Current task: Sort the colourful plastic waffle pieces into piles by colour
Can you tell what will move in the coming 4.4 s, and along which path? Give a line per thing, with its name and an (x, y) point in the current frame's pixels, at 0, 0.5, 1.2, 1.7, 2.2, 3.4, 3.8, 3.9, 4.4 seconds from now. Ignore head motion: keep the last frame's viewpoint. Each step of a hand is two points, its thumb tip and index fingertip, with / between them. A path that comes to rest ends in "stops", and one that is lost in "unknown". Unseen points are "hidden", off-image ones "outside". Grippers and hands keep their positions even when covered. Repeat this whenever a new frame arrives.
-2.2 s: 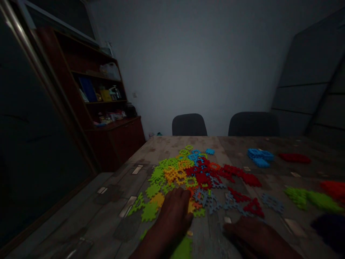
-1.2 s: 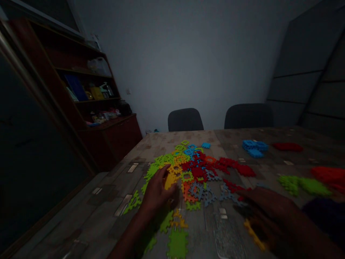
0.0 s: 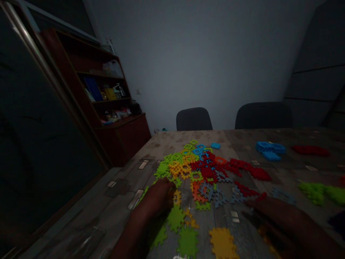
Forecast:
yellow solid square waffle piece: (223, 243) (223, 243) (223, 243) (223, 243) (226, 249) (211, 232) stops
yellow window waffle piece: (177, 198) (186, 196) (207, 209) (253, 255) (250, 257) (245, 245) (244, 243) stops
yellow solid square waffle piece: (164, 192) (164, 192) (164, 192) (164, 192) (164, 192) (164, 192) (167, 193) (167, 192) (183, 194)
left hand: (166, 203)/(175, 192) (183, 200)/(182, 196) (199, 206)/(209, 211) (224, 228)/(249, 227) outside/(231, 222) (207, 241)/(212, 206) (164, 199)/(166, 191) (164, 199)/(166, 190) (182, 202)/(185, 179)

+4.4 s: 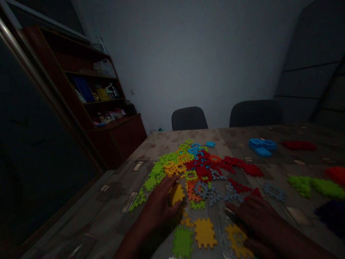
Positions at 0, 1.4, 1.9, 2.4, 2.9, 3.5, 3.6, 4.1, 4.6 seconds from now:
yellow solid square waffle piece: (177, 194) (204, 230) stops
yellow open frame waffle piece: hidden hidden hidden (207, 200) (267, 229) (252, 229) (252, 229) (251, 227) (260, 226)
left hand: (177, 203)/(179, 179) (184, 202)/(188, 188) (181, 175)/(181, 161) (197, 208)/(206, 180) (248, 224)/(272, 203) (202, 188)/(208, 181) stops
right hand: (248, 237)/(227, 208) (253, 232)/(227, 211) (251, 226)/(229, 206) (254, 204)/(240, 194) (273, 190)/(257, 174) (270, 249)/(231, 207) (269, 249)/(231, 207) (267, 247)/(232, 204) (275, 246)/(241, 198)

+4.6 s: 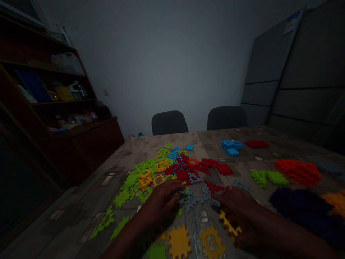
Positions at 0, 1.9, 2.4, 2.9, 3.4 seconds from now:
yellow open frame waffle piece: (230, 224) (233, 232) stops
yellow open frame waffle piece: hidden (157, 175) (205, 215) (205, 209) (202, 213)
left hand: (178, 195)/(186, 189) (156, 181)/(159, 161) (198, 230)/(212, 193) (179, 194)/(191, 185) (163, 191)/(174, 184)
right hand: (243, 239)/(215, 198) (229, 213)/(217, 197) (229, 197)/(219, 192) (224, 208)/(209, 194) (213, 218)/(189, 198)

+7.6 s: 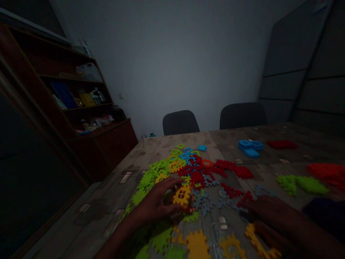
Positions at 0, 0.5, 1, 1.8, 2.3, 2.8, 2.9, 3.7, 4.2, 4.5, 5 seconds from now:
yellow open frame waffle piece: (260, 242) (266, 238) (266, 238) (266, 238) (266, 238) (266, 238) (266, 238) hidden hidden hidden hidden
yellow window waffle piece: (183, 196) (233, 252) (229, 252) (231, 247) (231, 258) (233, 256) (234, 255) (231, 247) stops
yellow window waffle piece: (162, 178) (162, 178) (162, 178) (162, 178) hidden hidden hidden hidden (166, 180) (168, 182) (197, 202)
left hand: (179, 206)/(184, 181) (225, 250)/(260, 244) (188, 197)/(198, 188) (189, 195)/(198, 187) (185, 191)/(195, 185) (178, 186)/(190, 180) (177, 185)/(189, 179) (162, 176)/(163, 171) (168, 182)/(166, 175) (170, 176)/(168, 175) (193, 199)/(193, 180)
right hand: (256, 222)/(243, 211) (258, 210)/(245, 207) (229, 258)/(216, 227) outside/(217, 220) outside/(212, 238) outside/(211, 234) outside/(213, 232) (242, 243)/(216, 221) (237, 235)/(220, 226) (238, 237)/(220, 227) (240, 234)/(221, 208)

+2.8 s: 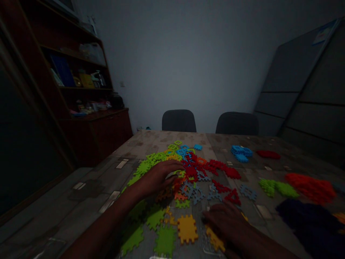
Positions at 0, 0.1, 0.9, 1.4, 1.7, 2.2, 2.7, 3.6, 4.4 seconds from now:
yellow window waffle piece: hidden hidden hidden (162, 171) (163, 173) (191, 190) (207, 222) (216, 240) (213, 229)
left hand: (176, 176)/(187, 172) (175, 175)/(186, 171) (159, 166)/(161, 162) (163, 173)/(162, 166) (166, 168)/(164, 166) (189, 187)/(189, 172) (207, 215)/(208, 197) (192, 183)/(193, 177) (161, 158)/(163, 154)
right hand: (231, 244)/(201, 217) (233, 245)/(202, 216) (225, 228)/(205, 209) (221, 223)/(207, 215) (221, 224)/(207, 215) (224, 220)/(212, 198) (221, 231)/(206, 203) (223, 249)/(203, 213) (211, 247)/(202, 213)

